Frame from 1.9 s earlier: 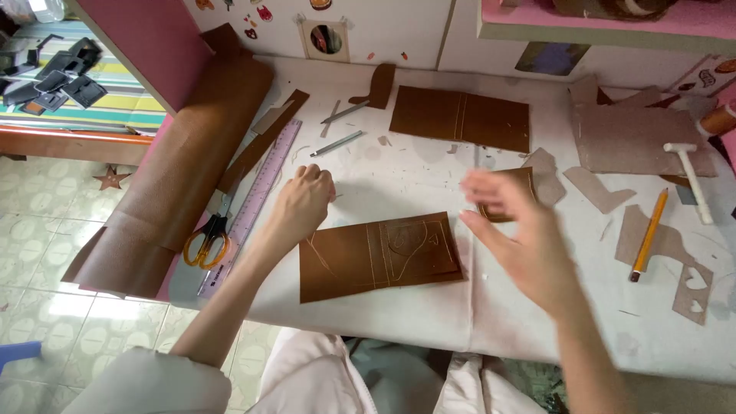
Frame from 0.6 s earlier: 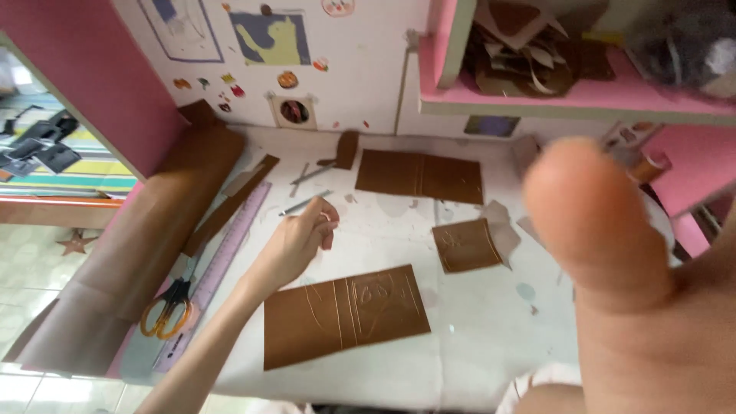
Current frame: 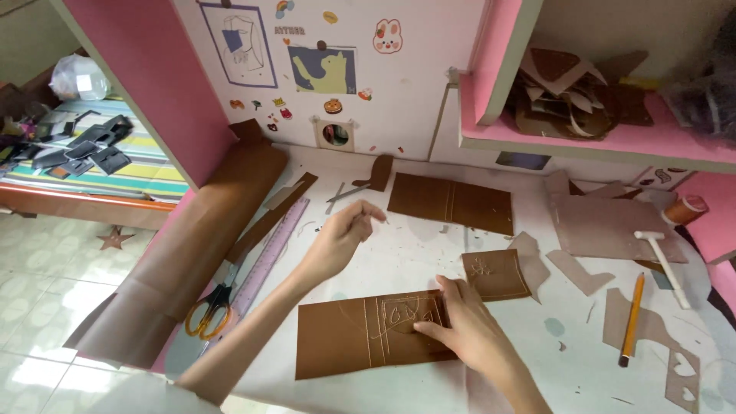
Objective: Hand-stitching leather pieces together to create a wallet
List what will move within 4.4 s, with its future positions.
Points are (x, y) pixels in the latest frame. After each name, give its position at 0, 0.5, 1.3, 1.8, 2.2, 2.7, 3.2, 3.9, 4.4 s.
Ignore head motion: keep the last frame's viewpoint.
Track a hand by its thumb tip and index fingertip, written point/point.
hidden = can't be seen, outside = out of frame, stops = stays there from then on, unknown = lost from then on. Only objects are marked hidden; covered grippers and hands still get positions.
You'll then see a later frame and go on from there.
brown leather wallet panel with stitched pockets: (377, 332) (408, 308) (478, 211) (477, 219) (479, 214) (474, 212) (474, 232) (490, 219) (499, 253)
sewing needle with tan thread: (370, 219) (407, 96) (483, 190) (470, 178) (468, 177) (462, 174) (468, 197) (370, 109) (378, 111)
left hand: (360, 221)/(382, 224) (397, 115)/(408, 115) (477, 191)/(472, 193) (464, 179)/(457, 189) (461, 180)/(452, 191) (460, 176)/(454, 189) (460, 177)/(461, 186) (371, 104)/(375, 102) (363, 133)/(380, 79)
right hand: (416, 323)/(440, 279) (442, 287)/(458, 250) (499, 177)/(506, 172) (499, 183)/(510, 180) (493, 181)/(503, 169) (480, 191)/(479, 184) (484, 190)/(526, 152) (501, 188)/(501, 175) (522, 178)/(513, 172)

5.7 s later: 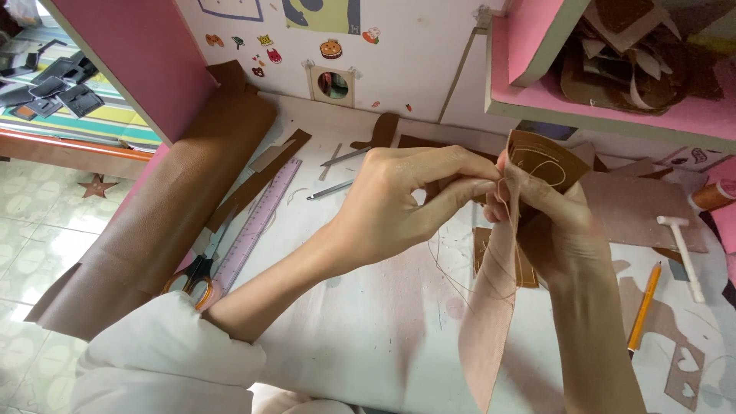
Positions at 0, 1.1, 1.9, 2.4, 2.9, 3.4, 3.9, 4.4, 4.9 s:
brown leather wallet panel with stitched pockets: (500, 259) (511, 254) (494, 255) (495, 227) (526, 171) (511, 197) (492, 203) (483, 213) (486, 213)
sewing needle with tan thread: (499, 181) (492, 190) (498, 191) (495, 187) (492, 183) (488, 178) (493, 181) (454, 153) (429, 105)
left hand: (490, 181)/(503, 188) (457, 180)/(489, 188) (493, 188)/(464, 156) (481, 159)/(489, 144) (503, 272)/(522, 278) (480, 189)/(483, 164) (487, 181)/(483, 189) (445, 153)/(449, 152) (400, 119)/(439, 103)
right hand: (512, 174)/(500, 168) (510, 183)/(508, 165) (510, 171)/(495, 175) (505, 170)/(509, 150) (553, 160)/(510, 166) (557, 140)/(543, 140) (513, 164)/(503, 168) (518, 185)/(510, 172) (524, 173)/(536, 152)

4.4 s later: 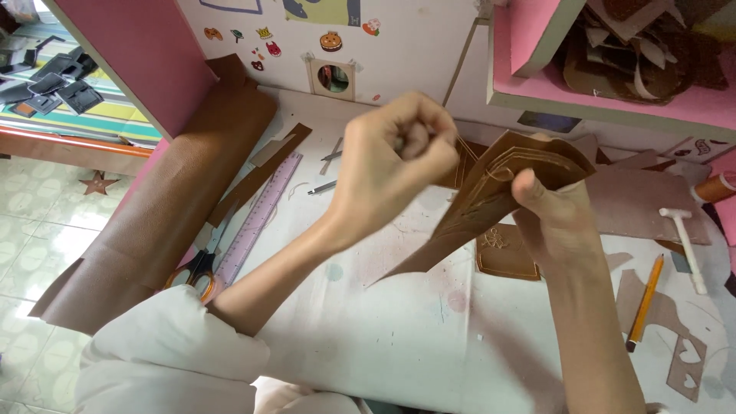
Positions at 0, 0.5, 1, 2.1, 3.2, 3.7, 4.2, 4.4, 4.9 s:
brown leather wallet panel with stitched pockets: (485, 205) (488, 205) (634, 149) (506, 201) (497, 209) (501, 206) (495, 186) (481, 203) (453, 221)
sewing needle with tan thread: (455, 144) (430, 95) (374, 122) (496, 162) (493, 166) (493, 165) (492, 152) (490, 157) (435, 130)
left hand: (447, 143)/(451, 142) (401, 109)/(440, 93) (350, 109)/(396, 116) (489, 168)/(486, 172) (487, 174)/(481, 184) (487, 174)/(486, 177) (483, 166)/(478, 173) (468, 135)/(454, 154) (429, 102)/(440, 131)
right hand: (521, 176)/(512, 163) (527, 163)/(538, 142) (711, 96)/(735, 95) (537, 154)/(559, 158) (522, 162)/(539, 157) (521, 160)/(548, 157) (502, 168)/(508, 173) (503, 168)/(521, 164) (498, 187)/(503, 179)

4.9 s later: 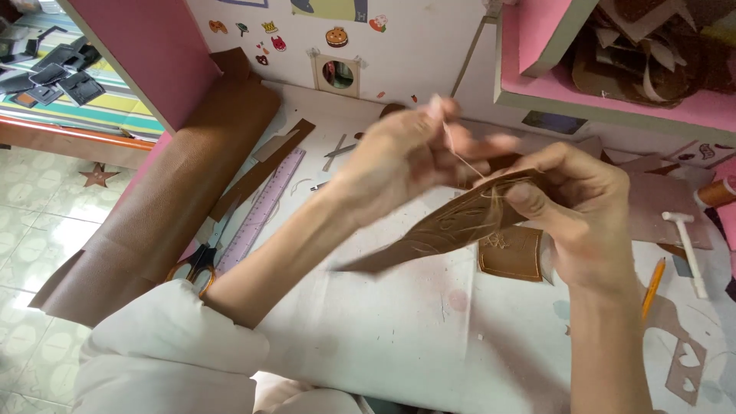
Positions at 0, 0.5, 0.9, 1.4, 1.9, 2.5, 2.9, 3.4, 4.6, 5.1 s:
brown leather wallet panel with stitched pockets: (460, 221) (513, 260) (553, 291) (557, 297) (546, 297) (469, 250) (525, 166) (477, 228) (600, 148) (516, 199)
sewing needle with tan thread: (445, 129) (295, 6) (504, 176) (531, 197) (524, 197) (519, 213) (515, 228) (504, 175) (370, 104) (504, 160)
left hand: (440, 100)/(451, 130) outside/(312, 9) (496, 178)/(492, 175) (507, 200)/(513, 211) (505, 202)/(509, 207) (513, 169)/(523, 173) (508, 208)/(494, 226) (501, 181)/(526, 153) (333, 106)/(382, 112) (492, 165)/(503, 176)
right hand: (508, 188)/(512, 179) (571, 165)/(555, 168) (554, 176)/(546, 172) (529, 183)/(518, 181) (537, 175)/(523, 188) (520, 166)/(512, 159) (532, 134)/(535, 131) (536, 177)/(549, 169) (683, 102)/(718, 102) (557, 140)/(566, 132)

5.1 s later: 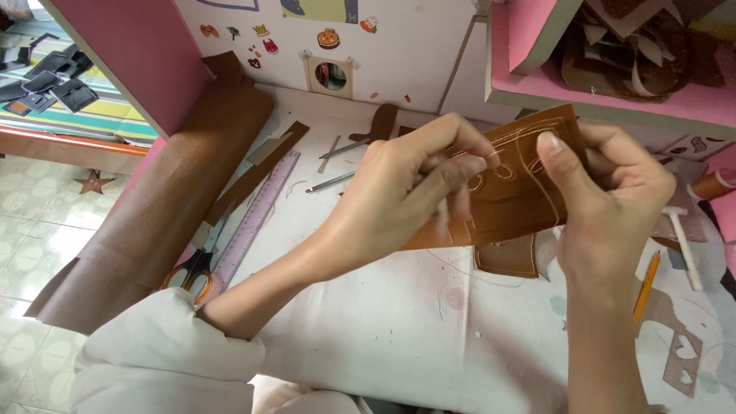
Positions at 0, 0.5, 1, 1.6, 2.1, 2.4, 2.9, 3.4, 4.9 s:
brown leather wallet panel with stitched pockets: (506, 195) (487, 213) (501, 190) (457, 218) (503, 248) (501, 256) (545, 283) (547, 288) (488, 267)
sewing needle with tan thread: (489, 158) (499, 161) (486, 156) (466, 150) (298, 9) (372, 69) (518, 185) (515, 182) (507, 174)
left hand: (478, 162)/(488, 173) (487, 168)/(471, 176) (481, 155)/(456, 157) (461, 131)/(462, 156) outside/(316, 9) (334, 72)/(378, 11) (489, 194)/(505, 200) (488, 190)/(503, 200) (489, 174)/(512, 175)
right hand: (544, 136)/(552, 128) (514, 157)/(532, 150) (492, 173)/(509, 169) (489, 174)/(500, 169) (570, 151)/(561, 152) (573, 147)/(561, 149) (530, 189)/(536, 166) (532, 162)/(528, 166) (528, 160)/(513, 161)

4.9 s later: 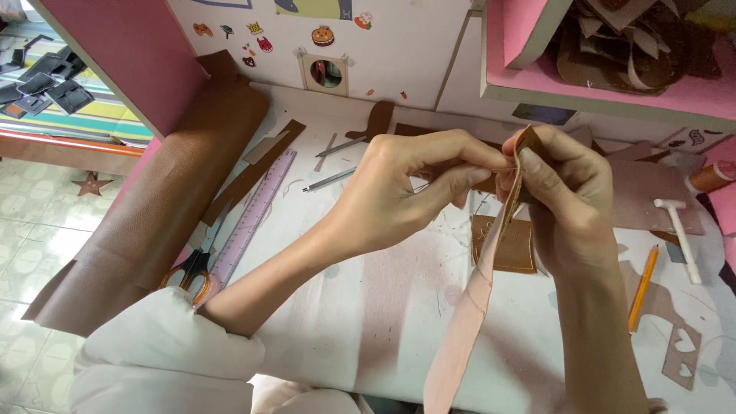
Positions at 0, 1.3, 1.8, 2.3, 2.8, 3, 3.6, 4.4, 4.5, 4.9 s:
brown leather wallet panel with stitched pockets: (483, 265) (464, 251) (473, 263) (449, 241) (478, 239) (458, 230) (502, 146) (446, 205) (444, 201) (549, 150)
sewing needle with tan thread: (500, 171) (485, 175) (496, 172) hidden hidden hidden (474, 134) (461, 137) (449, 139) (369, 102)
left hand: (482, 171)/(505, 172) (475, 181)/(515, 162) (484, 177)/(493, 161) (486, 152)/(493, 151) (510, 216)/(506, 208) (486, 176)/(479, 162) (452, 150)/(465, 165) (453, 133)/(451, 147) (447, 132)/(454, 105) (359, 96)/(397, 104)
right hand: (522, 157)/(507, 158) (521, 161)/(493, 142) (520, 151)/(491, 122) (487, 164)/(480, 144) (489, 182)/(477, 164) (476, 158)/(474, 157) (498, 133)/(505, 137) (477, 173)/(487, 163) (479, 171)/(490, 154) (625, 100)/(644, 109)

